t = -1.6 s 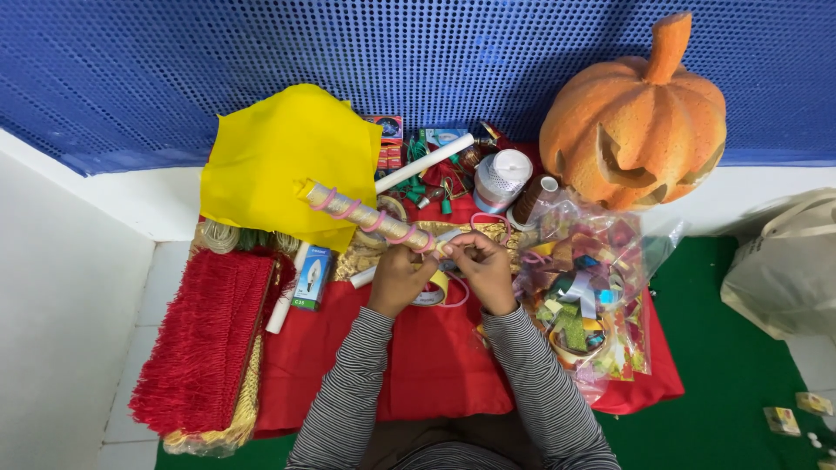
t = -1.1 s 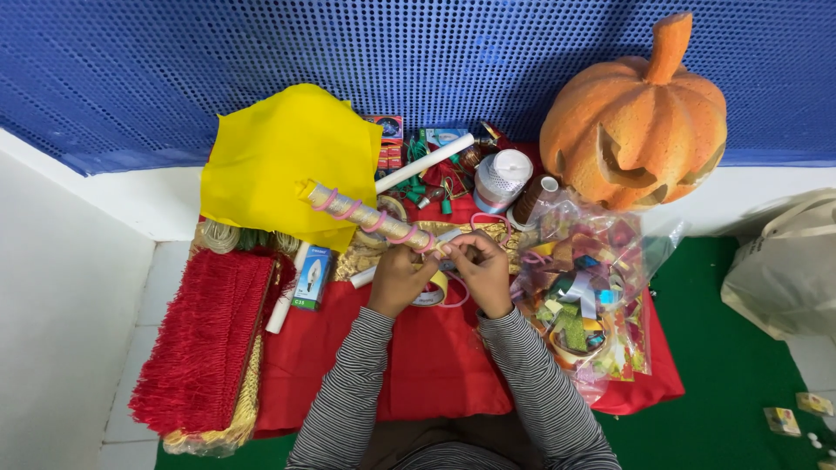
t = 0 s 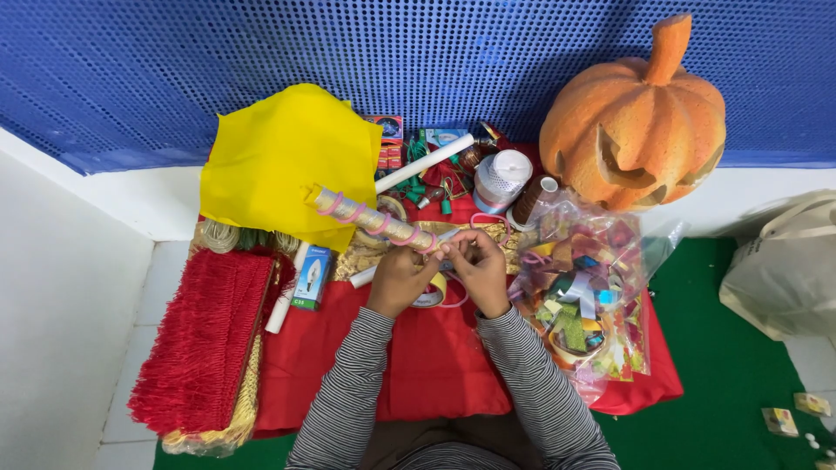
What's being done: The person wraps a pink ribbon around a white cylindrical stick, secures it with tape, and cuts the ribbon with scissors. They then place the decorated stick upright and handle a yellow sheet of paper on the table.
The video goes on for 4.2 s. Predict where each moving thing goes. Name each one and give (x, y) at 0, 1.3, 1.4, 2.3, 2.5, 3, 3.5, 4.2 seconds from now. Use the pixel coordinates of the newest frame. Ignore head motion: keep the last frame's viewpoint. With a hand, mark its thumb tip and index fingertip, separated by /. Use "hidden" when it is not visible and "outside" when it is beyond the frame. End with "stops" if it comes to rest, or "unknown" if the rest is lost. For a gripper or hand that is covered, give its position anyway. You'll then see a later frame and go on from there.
yellow candle wrapped in gold and pink ribbon: (379, 223) (382, 217) (382, 215) (387, 212) (387, 210) (385, 210) (391, 209) (402, 205)
left hand: (441, 259)/(424, 262) (445, 262)/(433, 258) (443, 262)/(432, 258) (439, 261)/(437, 260) (437, 261)/(435, 258) (434, 262)/(433, 258) (437, 265)/(439, 259) (441, 261)/(441, 257)

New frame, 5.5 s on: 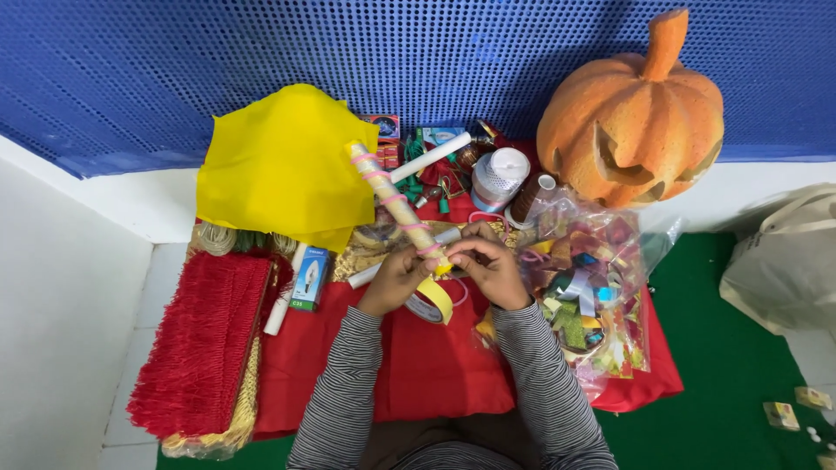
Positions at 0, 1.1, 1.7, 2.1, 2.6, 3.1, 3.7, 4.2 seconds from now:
yellow candle wrapped in gold and pink ribbon: (400, 209) (385, 220) (387, 215) (389, 218) (386, 213) (381, 215) (386, 211) (365, 235)
roll of yellow tape: (430, 300) (431, 300) (433, 298) (432, 290) (432, 290) (430, 287) (433, 288) (423, 284)
left hand: (435, 259)/(440, 259) (440, 266)/(445, 254) (442, 264)/(446, 257) (448, 267)/(437, 263) (450, 263)/(439, 258) (447, 258)/(435, 256) (449, 256)/(439, 251) (426, 253)/(420, 252)
right hand: (450, 256)/(448, 253) (452, 254)/(444, 245) (457, 253)/(446, 239) (457, 255)/(447, 240) (460, 248)/(448, 236) (454, 251)/(445, 234) (456, 247)/(445, 234) (434, 259)/(439, 241)

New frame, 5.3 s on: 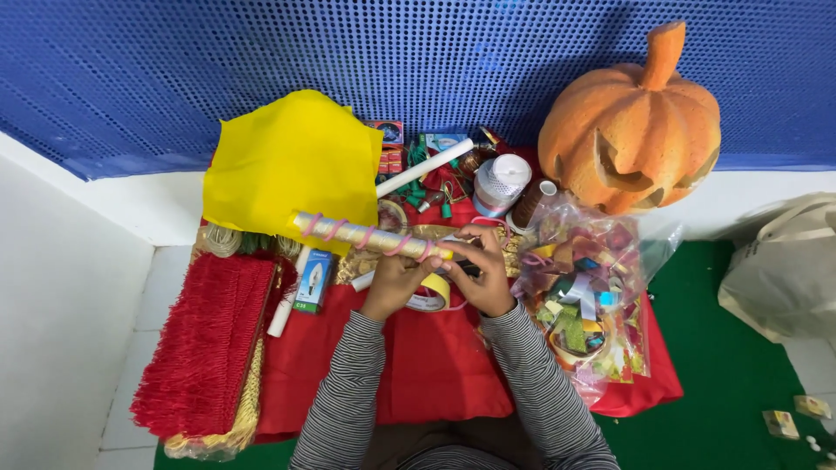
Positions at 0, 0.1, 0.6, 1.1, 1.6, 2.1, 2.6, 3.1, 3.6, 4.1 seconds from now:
left hand: (442, 260)/(436, 247) (441, 261)/(435, 247) (439, 260)/(437, 248) (433, 254)/(430, 243) (427, 259)/(422, 248) (439, 268)/(439, 261) (447, 277)/(446, 269) (449, 274)/(446, 267) (443, 268)/(440, 258) (441, 271)/(425, 263)
right hand: (445, 261)/(441, 242) (443, 261)/(439, 242) (440, 264)/(442, 241) (441, 261)/(441, 250) (437, 260)/(444, 243) (461, 254)/(455, 250) (451, 267)/(447, 265) (455, 265)/(453, 257) (448, 259)/(452, 249) (458, 252)/(447, 244)

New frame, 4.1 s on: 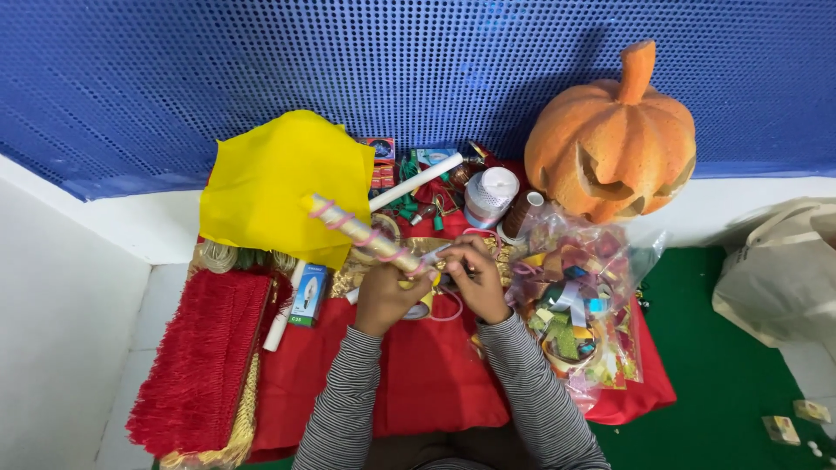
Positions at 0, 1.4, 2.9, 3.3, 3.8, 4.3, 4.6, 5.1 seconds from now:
yellow candle wrapped in gold and pink ribbon: (372, 239) (456, 233) (448, 102) (447, 106) (448, 105) (396, 107) (383, 108) (381, 111)
roll of yellow tape: (418, 303) hidden hidden hidden hidden hidden hidden (386, 258)
left hand: (433, 280)/(418, 273) (462, 308)/(432, 292) (411, 256)/(409, 255) (411, 257)/(407, 256) (412, 259)/(407, 259) (411, 260)/(406, 257) (398, 248)/(395, 244) (356, 240)/(364, 228)
right hand: (448, 261)/(438, 254) (459, 264)/(463, 257) (442, 119)/(454, 122) (438, 120)/(453, 119) (442, 119)/(454, 113) (393, 125)/(402, 117) (381, 124)/(392, 121) (416, 186)/(410, 180)

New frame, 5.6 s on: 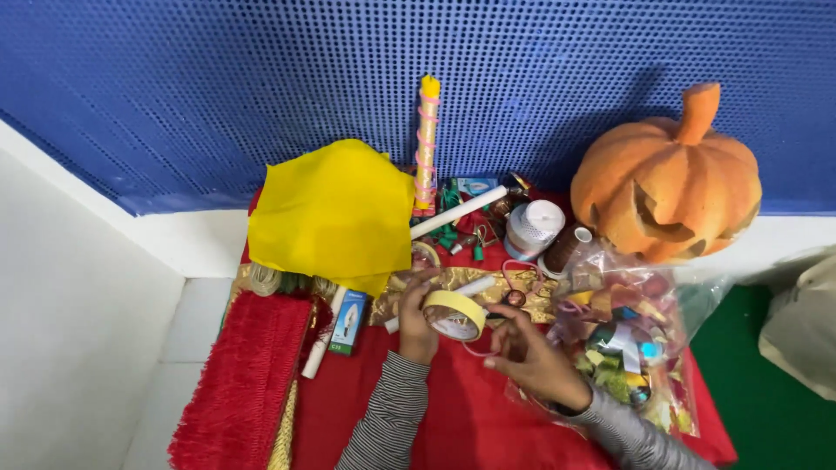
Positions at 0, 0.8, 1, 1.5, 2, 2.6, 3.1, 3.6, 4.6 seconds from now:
roll of yellow tape: (455, 315) (499, 278) (506, 253) (487, 240) (478, 242) stops
white candle: (470, 289) (470, 289) (470, 289) (440, 306) (448, 296) (448, 293) (444, 311) stops
left hand: (427, 285)/(438, 272) (449, 289)/(440, 272) (453, 303)/(445, 283) (454, 314)/(450, 291) (450, 313)/(442, 294) (436, 296)/(420, 277) (409, 296)/(399, 281) (407, 295)/(400, 269) (417, 276)/(385, 254)
right hand: (486, 358)/(488, 306) (512, 314)/(512, 298) (514, 287)/(509, 274) (484, 283)/(485, 254) (491, 283)/(500, 244) (542, 300)/(542, 285) (533, 293)/(526, 283) (532, 291)/(520, 282) (523, 290)/(513, 286)

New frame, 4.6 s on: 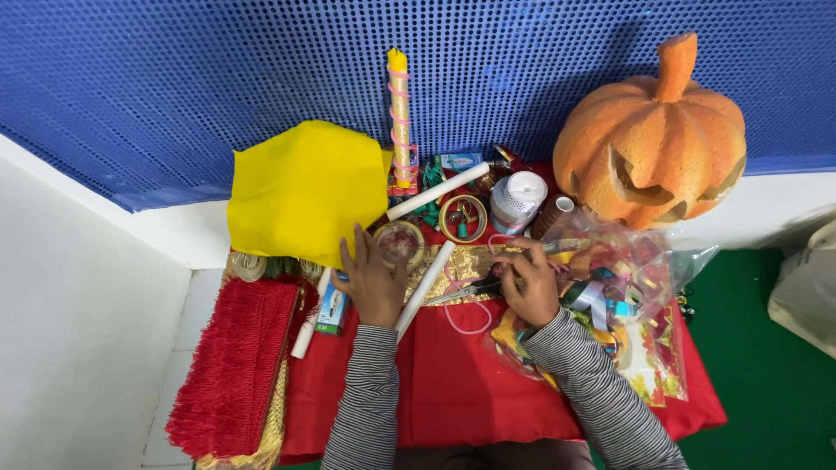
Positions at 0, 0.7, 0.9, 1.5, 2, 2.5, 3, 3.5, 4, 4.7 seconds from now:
large yellow sheet with uneven edges: (310, 193) (328, 194) (328, 193) (328, 194) (326, 200) (313, 200) (265, 233) (398, 252) (362, 351) (375, 383)
small rectangular yellow sheet: hidden hidden hidden hidden hidden (380, 190) (355, 197) (379, 225) (388, 244) (383, 251)
left hand: (402, 255)/(369, 235) (392, 245)/(362, 221) (398, 249)/(393, 244) (410, 255)/(409, 245) (412, 254)/(398, 232) (399, 245)/(346, 216) (414, 272)/(362, 266) (487, 386)/(450, 336) (310, 423)/(281, 366) (318, 455)/(300, 422)
right hand: (507, 264)/(496, 259) (494, 266)/(487, 265) (494, 267)/(486, 264) (493, 267)/(485, 264) (491, 269)/(484, 266) (490, 270)/(483, 266) (492, 267)/(485, 263) (492, 270)/(485, 255) (486, 275)/(478, 259) (456, 408)/(451, 380)

